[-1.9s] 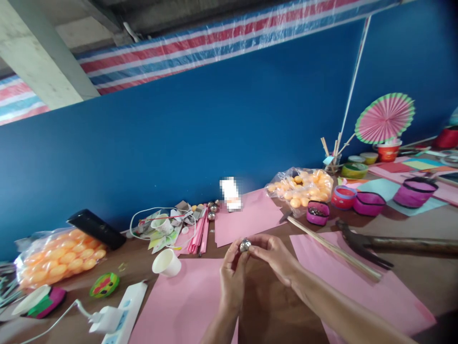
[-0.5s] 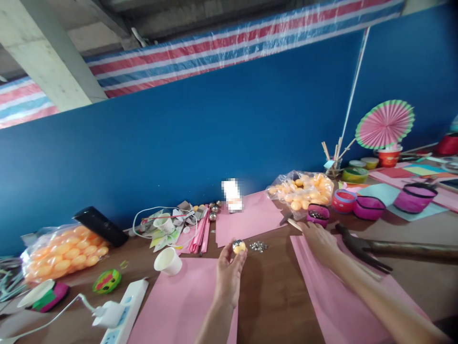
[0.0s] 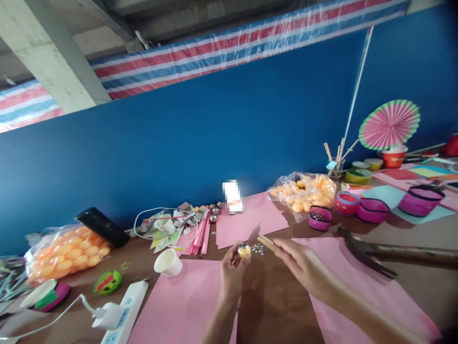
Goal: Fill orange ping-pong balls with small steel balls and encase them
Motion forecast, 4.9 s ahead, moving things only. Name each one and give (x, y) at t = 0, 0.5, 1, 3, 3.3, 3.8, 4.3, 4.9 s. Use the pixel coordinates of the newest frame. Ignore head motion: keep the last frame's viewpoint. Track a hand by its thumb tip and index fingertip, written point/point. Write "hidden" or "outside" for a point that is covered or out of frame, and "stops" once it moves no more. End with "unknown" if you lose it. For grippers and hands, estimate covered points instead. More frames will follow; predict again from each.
small hammer with light wooden handle: (301, 262) (293, 267) (291, 266) (334, 249) stops
left hand: (248, 254)/(240, 241) (248, 253)/(242, 240) (247, 253)/(240, 240) (241, 262)/(234, 249) (241, 261)/(235, 249) (244, 259)/(238, 246) (243, 257)/(235, 243) (248, 261)/(241, 245)
right hand: (282, 250)/(270, 244) (275, 258)/(260, 248) (274, 258)/(260, 252) (272, 248)/(270, 251) (273, 245)/(272, 251) (272, 243)/(270, 248) (262, 243)/(263, 250) (257, 253)/(258, 255)

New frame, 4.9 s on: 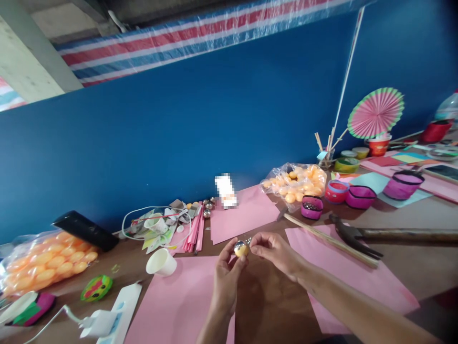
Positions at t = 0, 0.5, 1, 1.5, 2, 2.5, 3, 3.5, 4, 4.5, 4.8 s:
left hand: (243, 256)/(235, 239) (247, 254)/(238, 239) (248, 253)/(238, 239) (248, 254)/(238, 239) (249, 257)/(240, 240) (250, 256)/(243, 241) (252, 256)/(245, 240) (244, 252)/(242, 241) (248, 255)/(242, 239) (245, 254)/(241, 241) (232, 252)/(232, 248)
right hand: (252, 247)/(253, 249) (252, 248)/(253, 255) (253, 249)/(254, 256) (253, 250)/(254, 257) (254, 250)/(256, 258) (254, 250)/(256, 251) (255, 249)/(259, 250) (252, 250)/(253, 245) (251, 251)/(250, 244) (255, 249)/(251, 243) (305, 237)/(299, 229)

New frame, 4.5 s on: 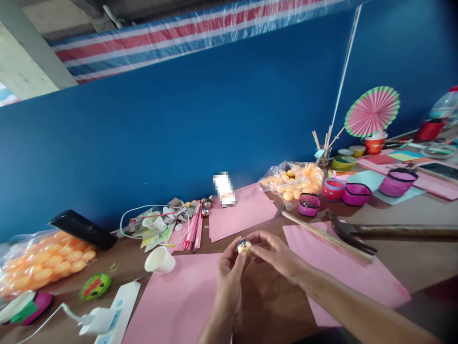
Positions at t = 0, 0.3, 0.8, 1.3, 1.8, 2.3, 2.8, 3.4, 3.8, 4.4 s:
orange ping-pong ball with silver studs: (244, 247) (233, 247) (232, 247) (239, 249) (240, 249) (239, 248) (240, 248) (238, 247) (235, 251) (237, 252)
small hammer with light wooden handle: (323, 234) (321, 233) (319, 232) (291, 253) (290, 251) (291, 250) (292, 252) (304, 236) (327, 233) (325, 233)
left hand: (243, 251)/(239, 239) (229, 249)/(230, 245) (230, 247)/(230, 244) (237, 246)/(238, 243) (237, 246)/(238, 242) (237, 246)/(237, 241) (238, 247)/(240, 241) (235, 247)/(235, 240) (232, 245)/(234, 240) (230, 246)/(235, 237)
right hand: (252, 246)/(249, 240) (301, 233)/(296, 226) (310, 230)/(298, 221) (285, 247)/(272, 243) (283, 246)/(273, 249) (283, 245)/(273, 250) (284, 246)/(274, 252) (294, 231)/(285, 224) (316, 227)/(304, 221) (315, 227)/(304, 222)

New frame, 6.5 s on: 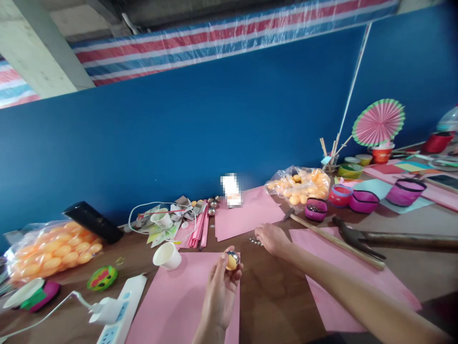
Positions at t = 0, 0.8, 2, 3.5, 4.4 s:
orange ping-pong ball with silver studs: (233, 261) (231, 260) (231, 259) (233, 260) (245, 253)
left hand: (228, 256)/(230, 247) (227, 255)/(229, 247) (227, 254)/(230, 246) (228, 254)/(231, 246) (240, 252)/(239, 241)
right hand: (259, 235)/(260, 239) (258, 235)/(257, 238) (260, 236)/(260, 240) (260, 240)/(255, 242) (257, 251)/(256, 252)

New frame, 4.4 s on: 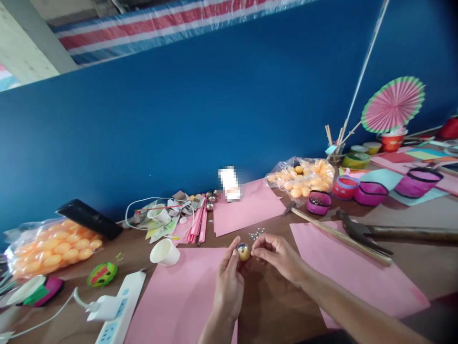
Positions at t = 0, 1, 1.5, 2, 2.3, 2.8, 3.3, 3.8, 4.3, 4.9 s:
left hand: (237, 251)/(237, 238) (242, 252)/(238, 237) (241, 253)/(238, 237) (243, 254)/(238, 237) (245, 254)/(240, 238) (246, 255)/(242, 239) (248, 256)/(244, 241) (248, 255)/(244, 240) (250, 254)/(243, 238) (243, 251)/(239, 239)
right hand: (255, 249)/(255, 250) (255, 252)/(254, 255) (255, 252)/(255, 256) (254, 253)/(256, 259) (254, 254)/(256, 261) (255, 255)/(258, 259) (255, 255)/(259, 258) (254, 252)/(256, 250) (254, 251)/(257, 249) (254, 253)/(253, 249)

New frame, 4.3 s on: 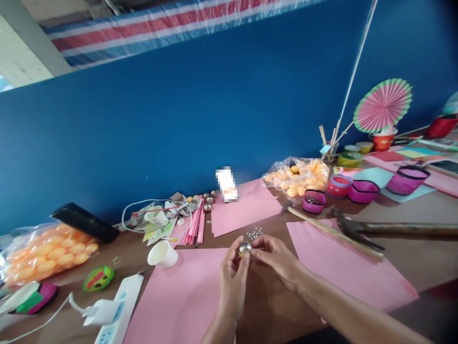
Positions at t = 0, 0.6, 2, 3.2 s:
orange ping-pong ball with silver studs: (245, 249) (242, 250) (242, 305) (241, 312)
small hammer with light wooden handle: (331, 230) (331, 230) (339, 237) outside
left hand: (247, 253)/(240, 237) (240, 250)/(236, 238) (238, 293)/(241, 282) (244, 321)/(239, 296)
right hand: (250, 250)/(254, 248) (251, 252)/(250, 248) (334, 235)/(317, 228) outside/(304, 320)

